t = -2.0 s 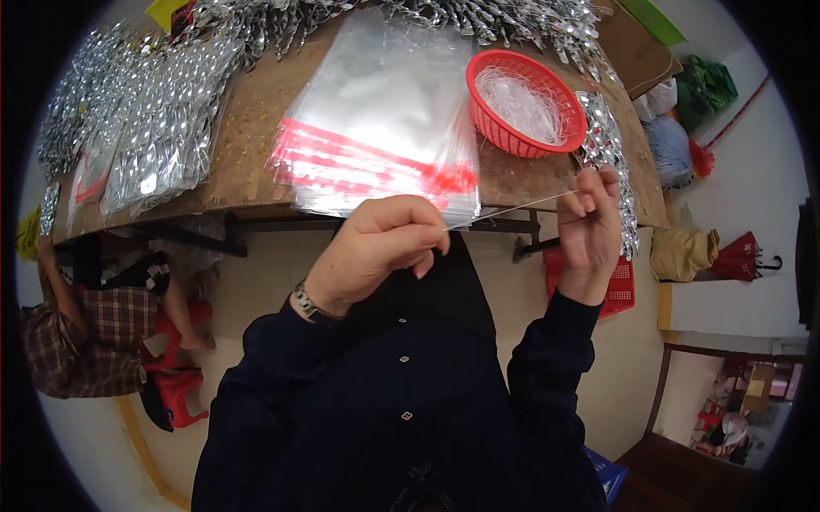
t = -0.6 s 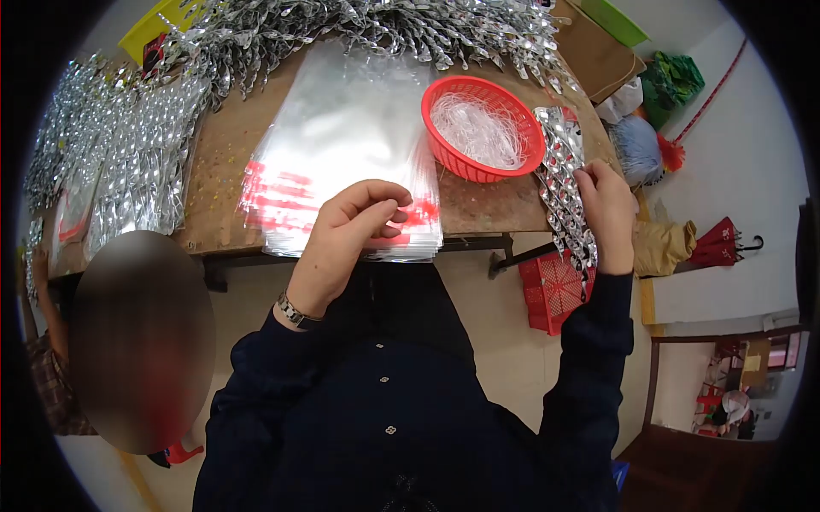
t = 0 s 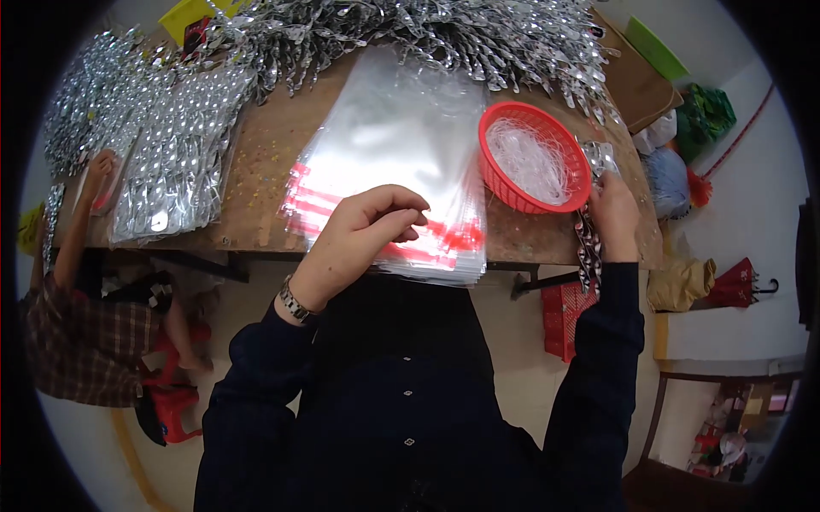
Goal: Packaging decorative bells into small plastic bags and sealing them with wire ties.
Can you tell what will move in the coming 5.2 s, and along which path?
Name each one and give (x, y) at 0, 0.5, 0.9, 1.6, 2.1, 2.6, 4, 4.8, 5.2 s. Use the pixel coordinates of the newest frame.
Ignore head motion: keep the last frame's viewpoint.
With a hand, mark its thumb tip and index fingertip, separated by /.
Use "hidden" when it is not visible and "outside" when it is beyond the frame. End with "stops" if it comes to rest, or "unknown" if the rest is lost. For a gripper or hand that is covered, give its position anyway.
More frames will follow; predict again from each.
silver twisted spiral ornament: hidden hidden (308, 60) (304, 85) (320, 181) (413, 168) (404, 254) (397, 260) (403, 257)
silver twisted spiral ornament: hidden hidden hidden hidden (319, 90) (315, 134) stops
left hand: (411, 212)/(424, 205) (346, 117)/(344, 112) (302, 87)/(293, 91) (294, 124)/(287, 130) (318, 222)/(325, 233) (398, 279)/(403, 280) (415, 225)/(435, 219) (404, 214)/(425, 216) (411, 209)/(432, 213)
right hand: (594, 183)/(605, 184) (593, 196)/(597, 192) (538, 238)/(540, 232) (477, 264)/(479, 256) (419, 237)/(420, 216) (410, 245)/(409, 215) (525, 160)/(531, 161) (540, 149)/(542, 158) (549, 147)/(548, 154)

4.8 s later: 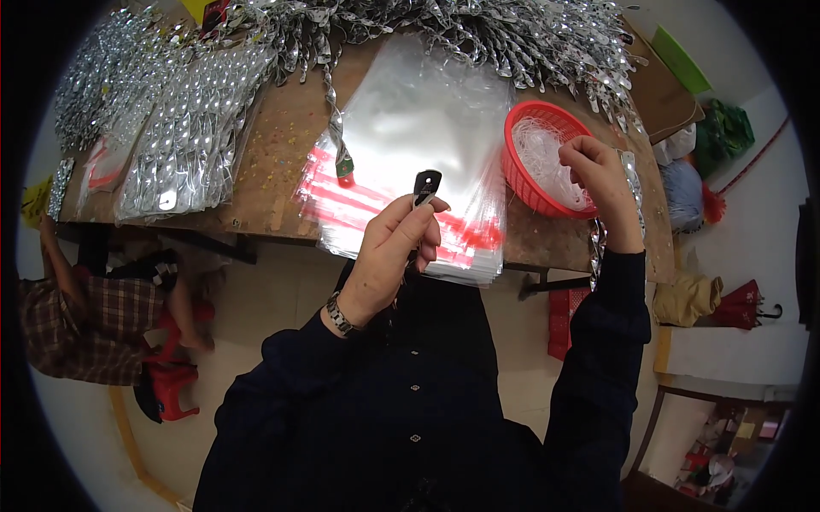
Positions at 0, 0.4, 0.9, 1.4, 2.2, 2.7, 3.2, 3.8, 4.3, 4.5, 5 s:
silver twisted spiral ornament: (413, 253) (419, 251) (422, 254) (435, 250) (433, 256) (420, 254) (417, 258) (435, 244) (432, 244) (423, 269) (436, 271)
thin clear string: hidden hidden (562, 151) (530, 190) (462, 270) (458, 279) (464, 276) (468, 236) (473, 244) (476, 254) (467, 252)
left hand: (423, 207)/(445, 211) (431, 202)/(452, 208) (442, 206)/(455, 210) (473, 214)/(484, 215) (471, 212)/(474, 215) (448, 202)/(448, 209) (446, 215)/(448, 220) (462, 244)/(468, 245) (459, 247)/(469, 244) (435, 223)/(466, 228) (447, 237)/(477, 234)
right hand: (564, 151)/(565, 160) (573, 150)/(572, 157) (586, 144)/(578, 149) (575, 171)/(571, 177) (489, 266)/(494, 267) (481, 290)/(489, 285) (491, 282)/(492, 272) (477, 241)/(471, 234) (492, 239)/(484, 240) (503, 245)/(498, 251) (483, 259)/(484, 265)

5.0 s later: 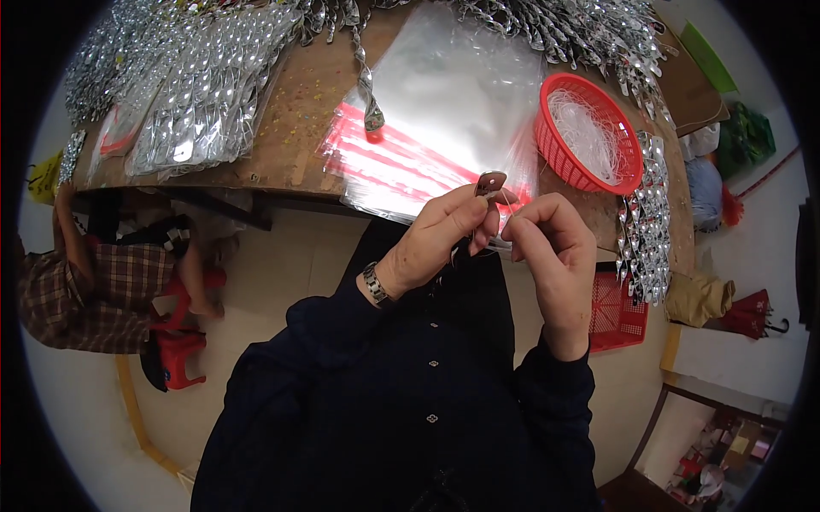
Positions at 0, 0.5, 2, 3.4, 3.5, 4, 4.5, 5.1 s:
silver twisted spiral ornament: (466, 233) (476, 226) (515, 239) (472, 251) (466, 246) (452, 244) (444, 246) (438, 253)
thin clear string: (502, 212) (505, 202) (525, 221) (487, 257) (485, 255) (489, 255) (500, 247) (504, 218)
left hand: (481, 198)/(510, 198) (487, 205)/(510, 199) (513, 246)/(524, 240) (459, 193)/(469, 200) (448, 178)/(458, 186) (429, 156)/(442, 164) (422, 149)/(436, 155) (468, 181)/(477, 174)
right hand: (519, 221)/(519, 228) (517, 220)/(517, 226) (536, 225)/(536, 216) (512, 275)/(510, 252) (517, 284)/(511, 265) (534, 302)/(529, 286) (586, 289)/(590, 276) (531, 228)/(533, 228)

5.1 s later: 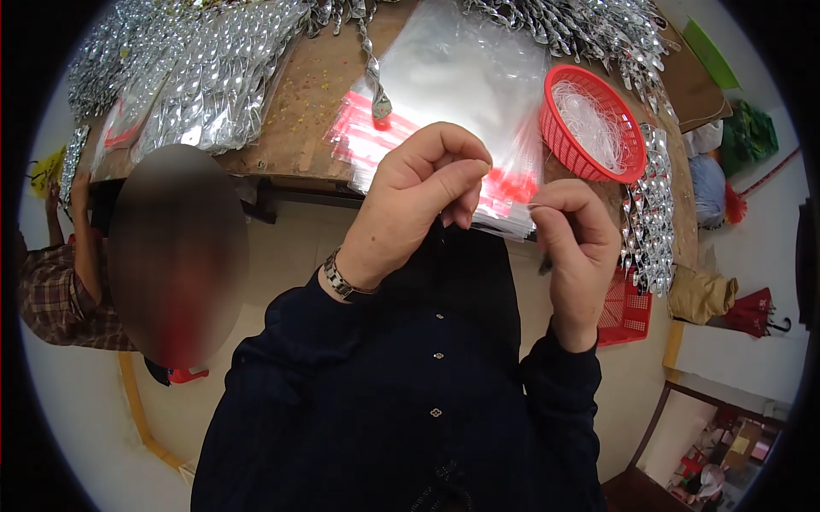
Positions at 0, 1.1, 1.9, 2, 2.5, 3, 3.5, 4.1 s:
thin clear string: (510, 200) (511, 205) (511, 207) (512, 208) (496, 214) (509, 200) (506, 202) (511, 213)
left hand: (475, 163)/(484, 157) (497, 211)/(503, 212) (492, 208)/(496, 206) (492, 209)/(495, 205) (489, 202)/(493, 203) (496, 205)/(500, 210) (497, 209)/(503, 212) (503, 218)/(507, 218)
right hand: (537, 210)/(538, 210) (524, 203)/(520, 194) (502, 224)/(511, 172) (499, 223)/(512, 172) (494, 226)/(510, 170) (512, 212)/(509, 183) (515, 205)/(510, 201) (523, 202)/(516, 201)

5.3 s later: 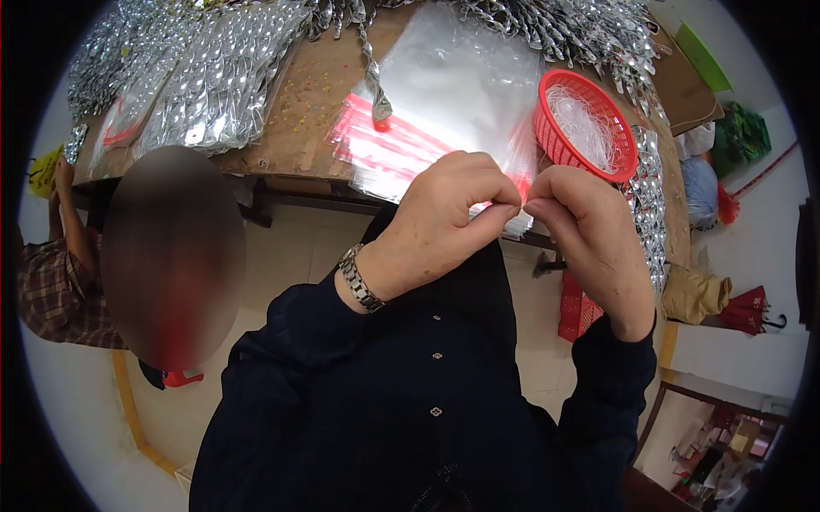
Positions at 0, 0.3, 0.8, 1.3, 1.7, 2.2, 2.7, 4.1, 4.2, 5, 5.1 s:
thin clear string: (523, 207) (545, 180) (538, 173) (514, 182) (512, 190) (518, 204) stops
left hand: (503, 208)/(512, 199) (526, 197)/(539, 187) (509, 179)/(512, 185) (510, 193)/(517, 193) (509, 198)/(513, 203) (504, 198)/(513, 204) (510, 210)/(513, 221) (505, 210)/(512, 213) (502, 210)/(508, 209) (506, 205)/(512, 214) (506, 206)/(513, 215)
right hand: (542, 196)/(546, 199) (563, 168)/(561, 177) (566, 179)/(557, 186) (522, 221)/(525, 214) (517, 224)/(517, 218) (530, 208)/(533, 205) (529, 203)/(529, 201) (525, 208)/(528, 205) (525, 208)/(529, 205) (526, 208)/(522, 206) (535, 204)/(528, 202)

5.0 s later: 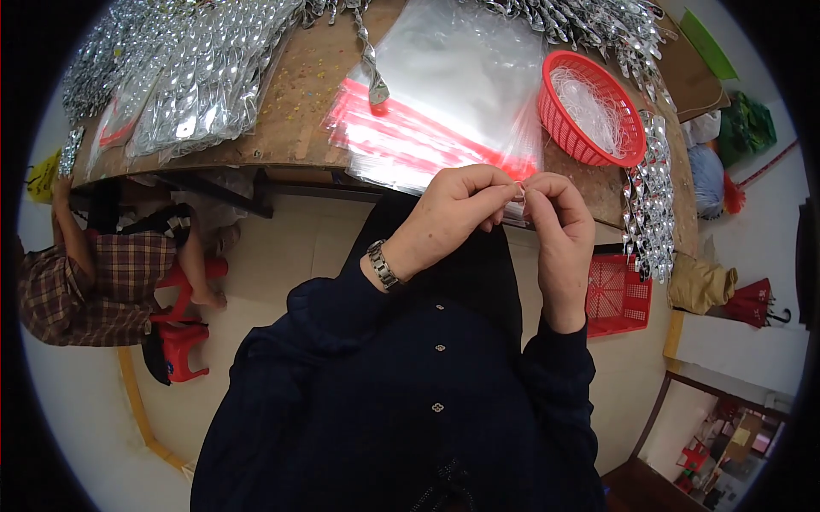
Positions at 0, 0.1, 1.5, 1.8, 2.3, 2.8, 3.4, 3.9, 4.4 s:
silver twisted spiral ornament: hidden hidden hidden (469, 236) (590, 223) (659, 207) (642, 189) hidden hidden
silver twisted spiral ornament: (368, 54) (368, 54) (368, 54) (368, 54) (368, 54) (368, 54) (367, 42) (364, 40) (426, 74)
thin clear string: (521, 191) (525, 192) (567, 202) hidden hidden hidden hidden hidden hidden
left hand: (512, 190)/(519, 199) (512, 190)/(519, 200) (486, 199)/(487, 212) (516, 159)/(526, 174) (510, 120)/(530, 113) (458, 134)/(465, 126) (398, 107)/(393, 85) (377, 92)/(372, 86) (455, 157)/(448, 138)
right hand: (534, 192)/(529, 191) (542, 188)/(535, 186) (652, 193)/(659, 178) (488, 236)/(482, 210) (591, 239)/(586, 239) (676, 178)/(676, 184) (649, 161)/(654, 161) (638, 164)/(638, 154) (455, 164)/(447, 115)

